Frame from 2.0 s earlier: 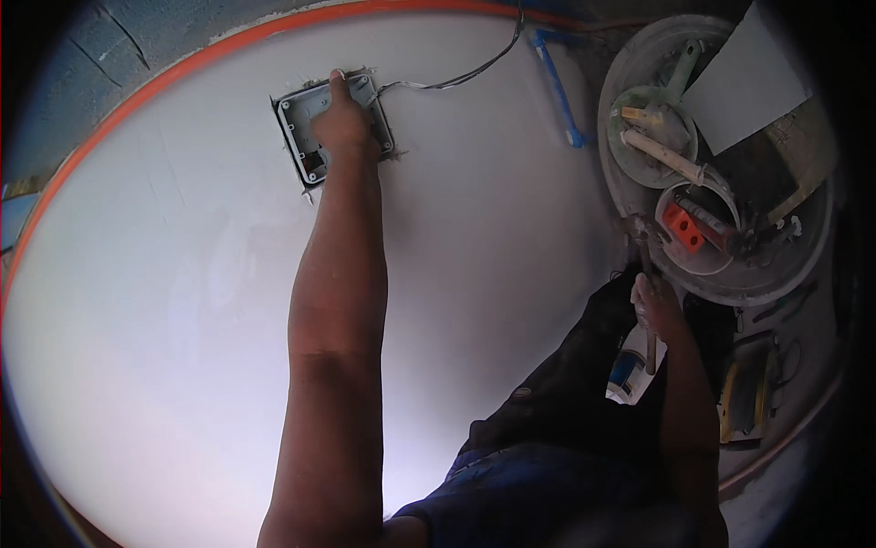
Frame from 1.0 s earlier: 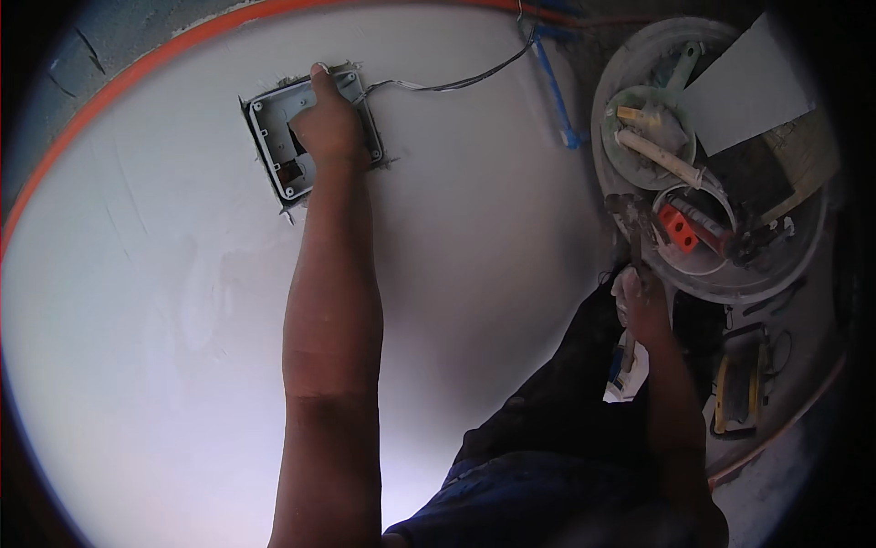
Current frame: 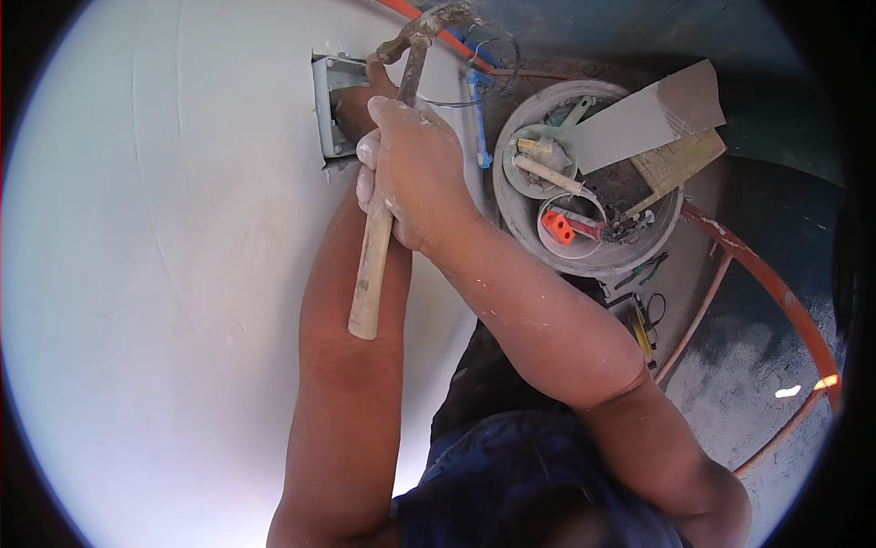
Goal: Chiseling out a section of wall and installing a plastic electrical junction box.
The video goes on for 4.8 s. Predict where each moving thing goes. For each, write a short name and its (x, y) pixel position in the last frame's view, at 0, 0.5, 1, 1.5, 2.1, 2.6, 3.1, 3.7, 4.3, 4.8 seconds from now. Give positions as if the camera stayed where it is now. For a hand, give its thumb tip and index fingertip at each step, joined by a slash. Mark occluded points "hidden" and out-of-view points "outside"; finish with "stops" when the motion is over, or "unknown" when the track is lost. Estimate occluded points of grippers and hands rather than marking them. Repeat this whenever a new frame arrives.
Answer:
claw hammer with wooden handle: (394, 144) (384, 157) (392, 243) (406, 200) (556, 194) (452, 214) (421, 142) (411, 134) (426, 141) (426, 132)
right hand: (373, 108)/(371, 120) (391, 86)/(377, 118) (375, 180)/(367, 217) (381, 139)/(376, 172) (578, 152)/(530, 177) (460, 187)/(431, 218) (424, 106)/(401, 140) (412, 98)/(392, 132) (429, 104)/(407, 136) (423, 92)/(408, 127)

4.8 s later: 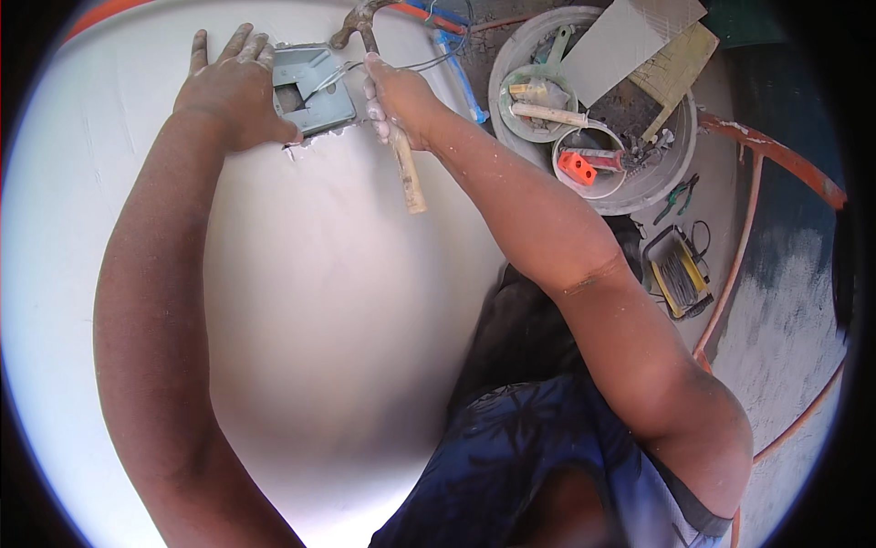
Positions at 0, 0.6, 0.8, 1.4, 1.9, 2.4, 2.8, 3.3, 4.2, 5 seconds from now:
claw hammer with wooden handle: (383, 93) (418, 144) (408, 153) (395, 80) (394, 95) (629, 241) (714, 347) (671, 212) (570, 207) (572, 194)
left hand: (274, 137)/(261, 43) (274, 141)/(262, 46) (282, 135)/(266, 43) (376, 177)/(357, 126) (386, 173)/(368, 118) (484, 231)/(456, 202) (523, 312)/(505, 298) (512, 358)/(519, 358) (540, 268)/(523, 255) (537, 253)/(524, 244)
right hand: (366, 56)/(364, 94) (413, 111)/(399, 151) (401, 121)/(393, 159) (379, 45)/(371, 86) (382, 53)/(377, 90) (617, 231)/(624, 244) (703, 342)/(705, 347) (673, 238)/(675, 243) (579, 239)/(581, 242) (582, 231)/(582, 229)

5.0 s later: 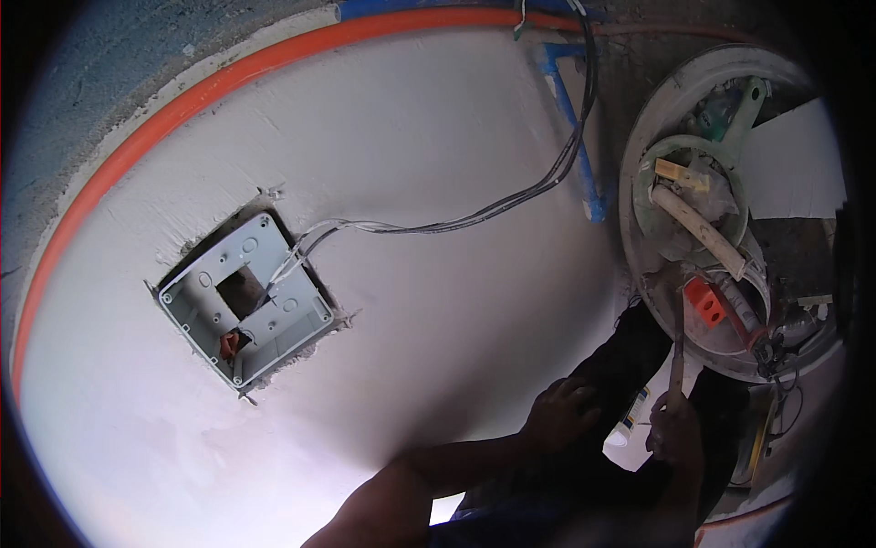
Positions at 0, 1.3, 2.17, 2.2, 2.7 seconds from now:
claw hammer with wooden handle: (677, 356) (678, 352) (636, 346) (633, 348) (716, 467)
right hand: (656, 414)/(659, 410) (662, 365)/(663, 366) (627, 388)/(635, 385) (623, 392)/(630, 388) (679, 502)/(683, 497)

